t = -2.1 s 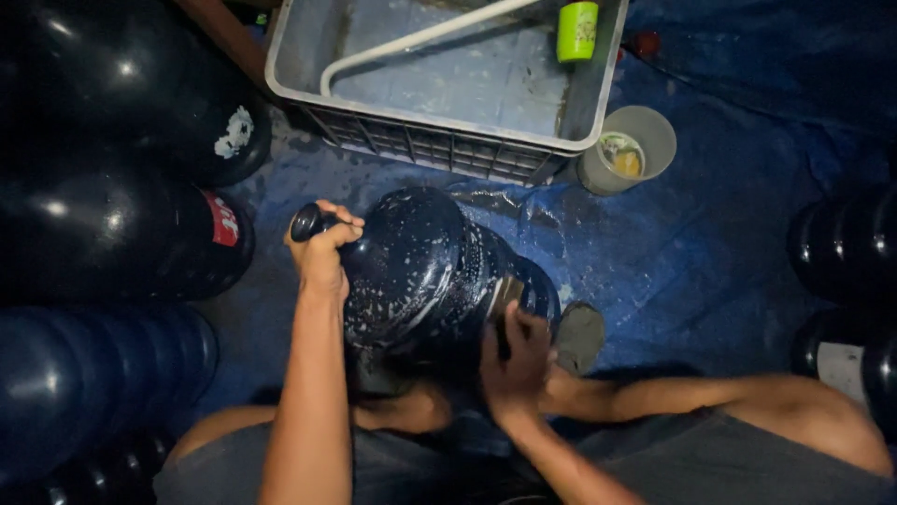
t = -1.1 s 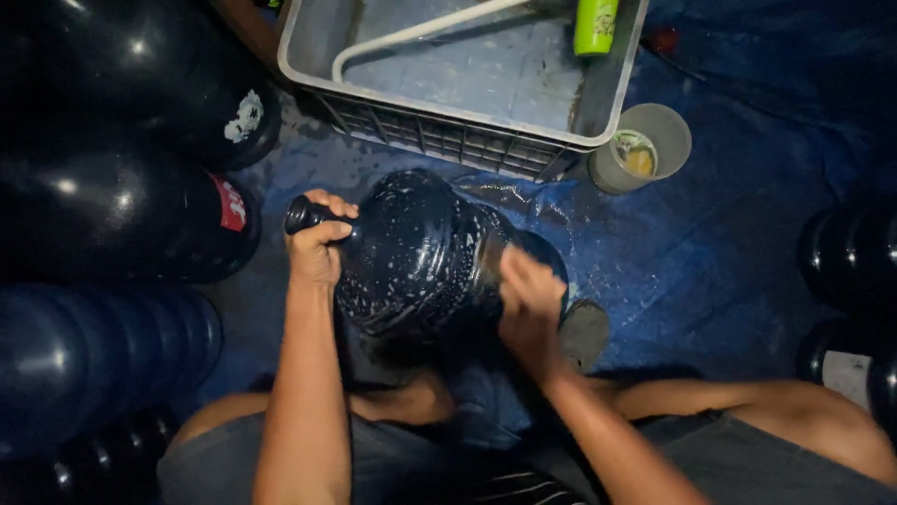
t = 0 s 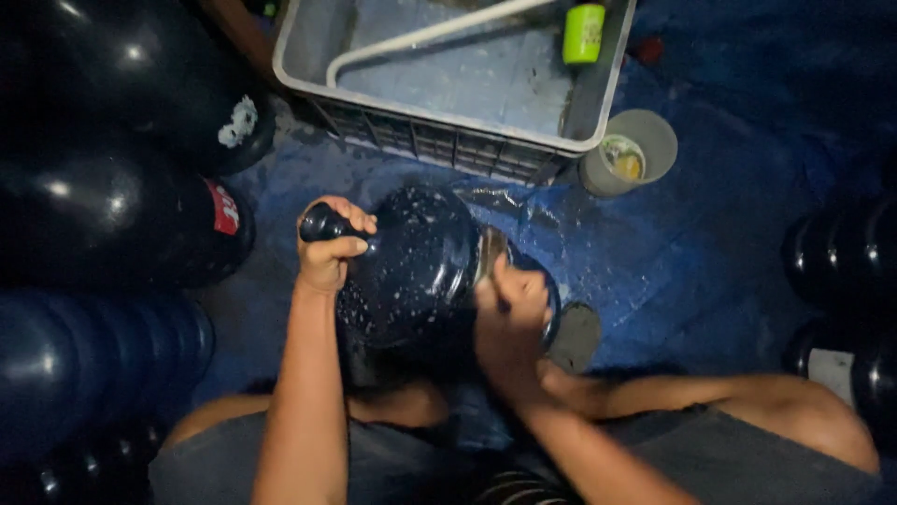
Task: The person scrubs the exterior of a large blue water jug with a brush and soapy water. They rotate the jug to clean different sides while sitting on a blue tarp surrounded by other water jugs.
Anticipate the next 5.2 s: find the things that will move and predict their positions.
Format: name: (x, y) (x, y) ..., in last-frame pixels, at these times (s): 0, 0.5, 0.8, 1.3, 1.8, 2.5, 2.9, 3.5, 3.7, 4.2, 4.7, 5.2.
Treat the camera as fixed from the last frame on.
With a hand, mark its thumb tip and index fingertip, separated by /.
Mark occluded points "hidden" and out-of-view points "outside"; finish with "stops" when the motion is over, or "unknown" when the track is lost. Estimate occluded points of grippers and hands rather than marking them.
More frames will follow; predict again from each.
large blue water jug: (428, 272) (436, 287) (438, 291) (458, 299) (451, 296) (442, 278) (439, 265) (439, 269) (436, 271) (435, 283) (427, 286) (444, 242)
scrub brush with white bristles: (491, 257) (507, 268) (509, 261) (514, 250) (522, 269) (509, 304) (500, 297) (496, 257) (526, 245) (512, 267) (489, 284) (652, 164)
left hand: (370, 253)/(349, 219) (377, 262)/(362, 223) (381, 270)/(367, 231) (405, 275)/(396, 237) (403, 265)/(391, 229) (368, 238)/(347, 208) (352, 224)/(330, 202) (355, 230)/(332, 204) (355, 236)/(336, 208) (356, 246)/(343, 206) (345, 211)/(311, 205) (343, 222)/(312, 198)
right hand: (488, 278)/(499, 258) (512, 281)/(520, 258) (511, 273)/(520, 254) (521, 265)/(519, 246) (529, 281)/(529, 258) (507, 328)/(520, 298) (505, 326)/(507, 299) (518, 277)/(508, 257) (532, 272)/(527, 251) (528, 286)/(520, 264) (518, 303)/(505, 279) (647, 184)/(655, 164)

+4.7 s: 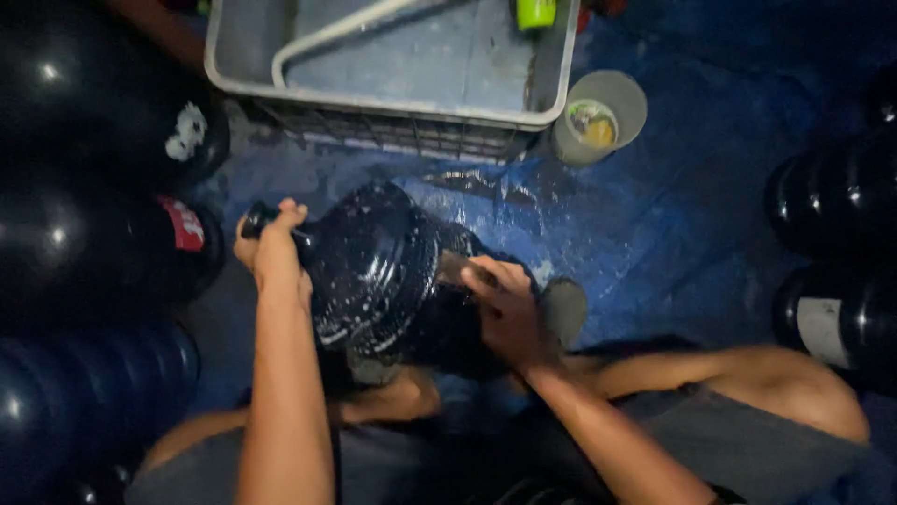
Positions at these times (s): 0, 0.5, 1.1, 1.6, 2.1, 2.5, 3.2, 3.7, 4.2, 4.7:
large blue water jug: (399, 278) (405, 233) (388, 229) (386, 231) (387, 255) (384, 256) (384, 269) stops
scrub brush with white bristles: (457, 271) (621, 123) (609, 110) (451, 227) (447, 258) (442, 269) (444, 269) (470, 260) (418, 287) (439, 242)
left hand: (303, 211)/(267, 208) (294, 225)/(256, 203) (265, 219)/(223, 200) (253, 187)/(222, 220) (261, 224)/(228, 225) (273, 222)/(237, 214) (293, 232)/(257, 210) (297, 235)/(261, 212) (294, 235)/(260, 213) (305, 235)/(272, 208)
right hand: (489, 287)/(472, 265) (617, 145)/(624, 123) (604, 129)/(624, 114) (466, 272)/(452, 226) (474, 281)/(454, 251) (476, 286)/(450, 263) (467, 280)/(450, 255) (480, 291)/(468, 259) (440, 303)/(423, 283) (455, 271)/(446, 246)

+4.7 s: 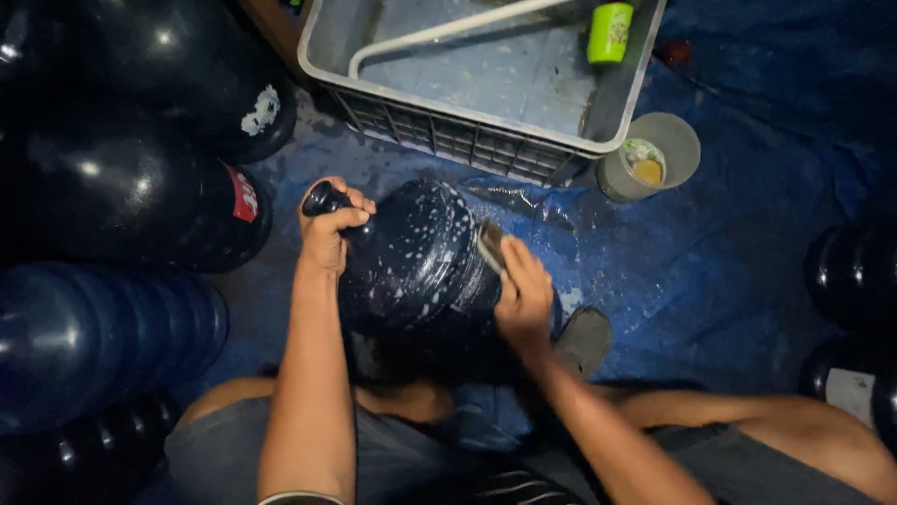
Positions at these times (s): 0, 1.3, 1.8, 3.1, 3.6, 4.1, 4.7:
scrub brush with white bristles: (492, 247) (433, 294) (479, 238) (492, 279) (513, 273) (491, 279) (493, 274)
left hand: (370, 219)/(345, 190) (364, 216)/(339, 188) (371, 221)/(343, 192) (353, 216)/(325, 192) (355, 196)/(317, 190) (351, 209)/(320, 193) (353, 229)/(325, 192)
right hand: (503, 277)/(498, 251) (466, 310)/(443, 287) (494, 266)/(488, 234) (515, 309)/(502, 280) (520, 305)/(516, 266) (506, 304)/(498, 270) (512, 294)/(506, 263)

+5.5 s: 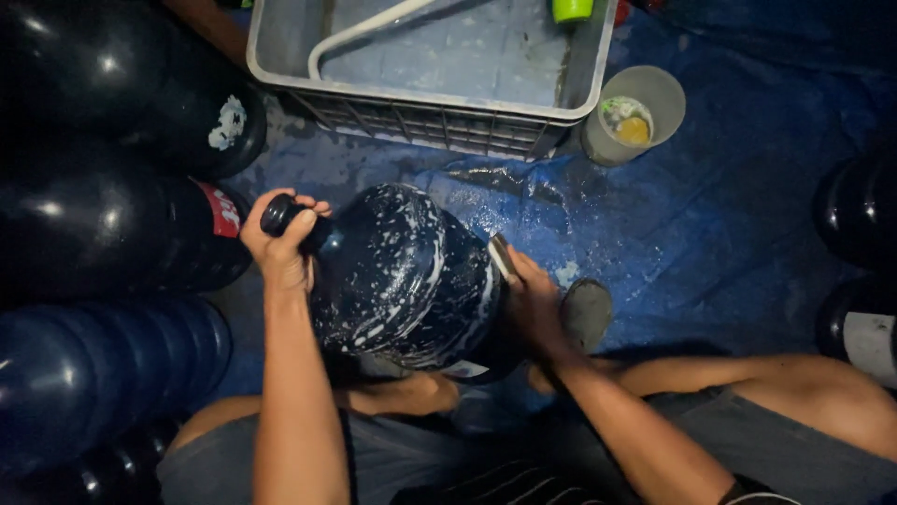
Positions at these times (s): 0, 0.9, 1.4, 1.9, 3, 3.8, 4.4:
large blue water jug: (406, 281) (407, 271) (404, 234) (403, 230) (404, 261) (401, 265) (400, 280)
scrub brush with white bristles: (503, 260) (625, 203) (635, 114) (638, 107) (504, 269) stops
left hand: (318, 209)/(290, 189) (303, 215)/(270, 208) (273, 226)/(254, 214) (278, 228)/(258, 214) (291, 256)/(265, 227) (288, 208)/(244, 202) (290, 211)/(253, 202)
right hand: (507, 274)/(502, 242) (624, 212)/(638, 190) (642, 131)/(651, 116) (635, 131)/(655, 106) (492, 288)/(504, 267) (512, 281)/(511, 257) (508, 278)/(503, 253)

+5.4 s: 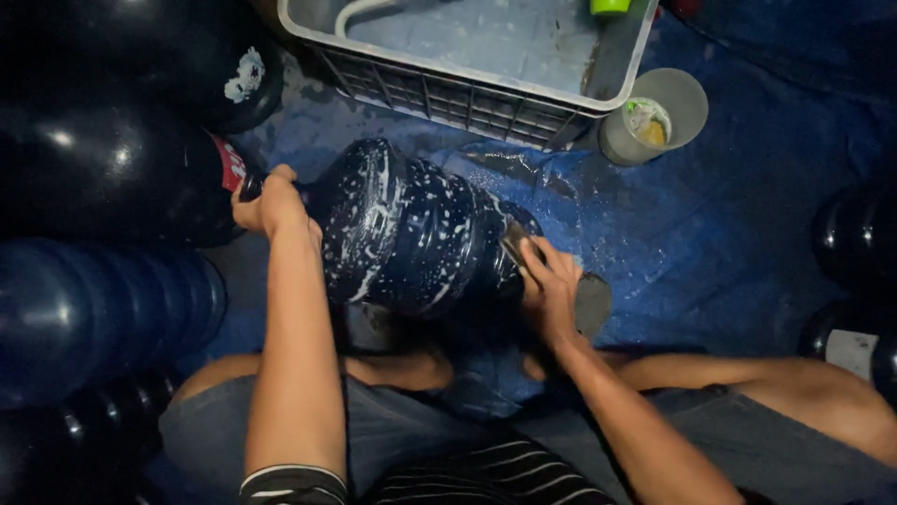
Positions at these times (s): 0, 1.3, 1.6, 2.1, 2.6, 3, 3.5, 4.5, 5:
large blue water jug: (413, 231) (424, 211) (420, 218) (422, 233) (421, 236) (423, 245) (427, 239) (429, 244) (429, 227)
scrub brush with white bristles: (517, 244) (508, 231) (519, 214) (510, 228) (514, 224) (497, 229) (508, 282) (519, 276) (620, 206)
left hand: (294, 168)/(258, 172) (308, 151)/(274, 181) (314, 176)/(280, 195) (327, 170)/(299, 163) (327, 173)/(300, 165) (340, 174)/(309, 164) (332, 174)/(304, 164) (338, 180)/(309, 167) (249, 206)/(239, 180)
right hand: (517, 268)/(514, 248) (513, 256)/(514, 230) (522, 243)/(522, 220) (521, 252)/(513, 226) (523, 243)/(521, 216) (513, 249)/(509, 224) (492, 294)/(511, 275) (507, 285)/(522, 265) (629, 210)/(620, 191)

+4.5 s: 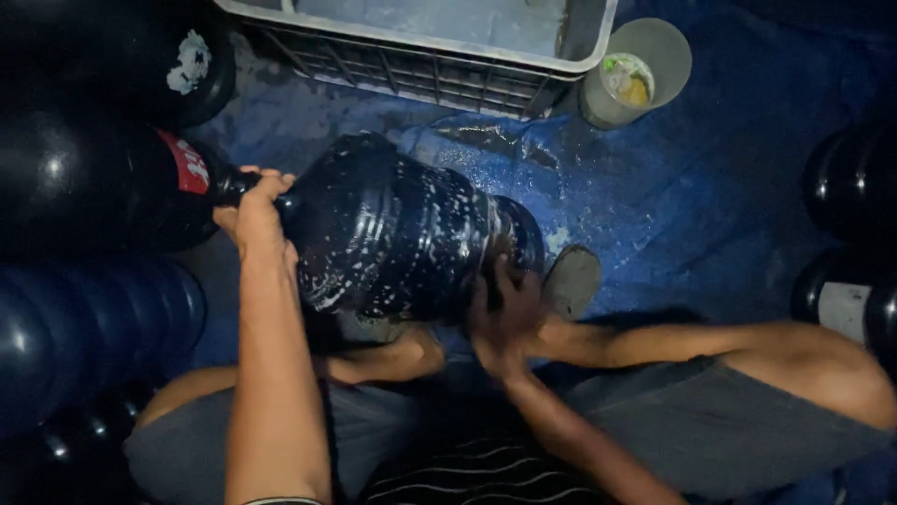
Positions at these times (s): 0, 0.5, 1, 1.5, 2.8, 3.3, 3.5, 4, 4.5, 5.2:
large blue water jug: (399, 236) (394, 220) (408, 223) (401, 224) (408, 230) (383, 218) (392, 194) (384, 209) (393, 211) (395, 205)
scrub brush with white bristles: (496, 261) (597, 177) (649, 128) (617, 92) (509, 168) (500, 182) (518, 162) (510, 225) (518, 227) (475, 227)
left hand: (292, 177)/(258, 166) (189, 220)/(174, 192) (211, 218)/(195, 196) (271, 221)/(260, 219) (264, 198)/(241, 202) (228, 201)/(212, 230) (264, 169)/(230, 162) (240, 192)/(209, 200) (257, 196)/(221, 192) (256, 187)/(215, 193)
right hand: (484, 271)/(498, 249) (606, 180)/(596, 160) (658, 131)/(648, 134) (616, 106)/(625, 93) (510, 186)/(510, 178) (497, 208)/(506, 185) (514, 186)/(523, 172) (495, 239)/(512, 217) (505, 244)/(522, 224) (470, 247)/(482, 223)

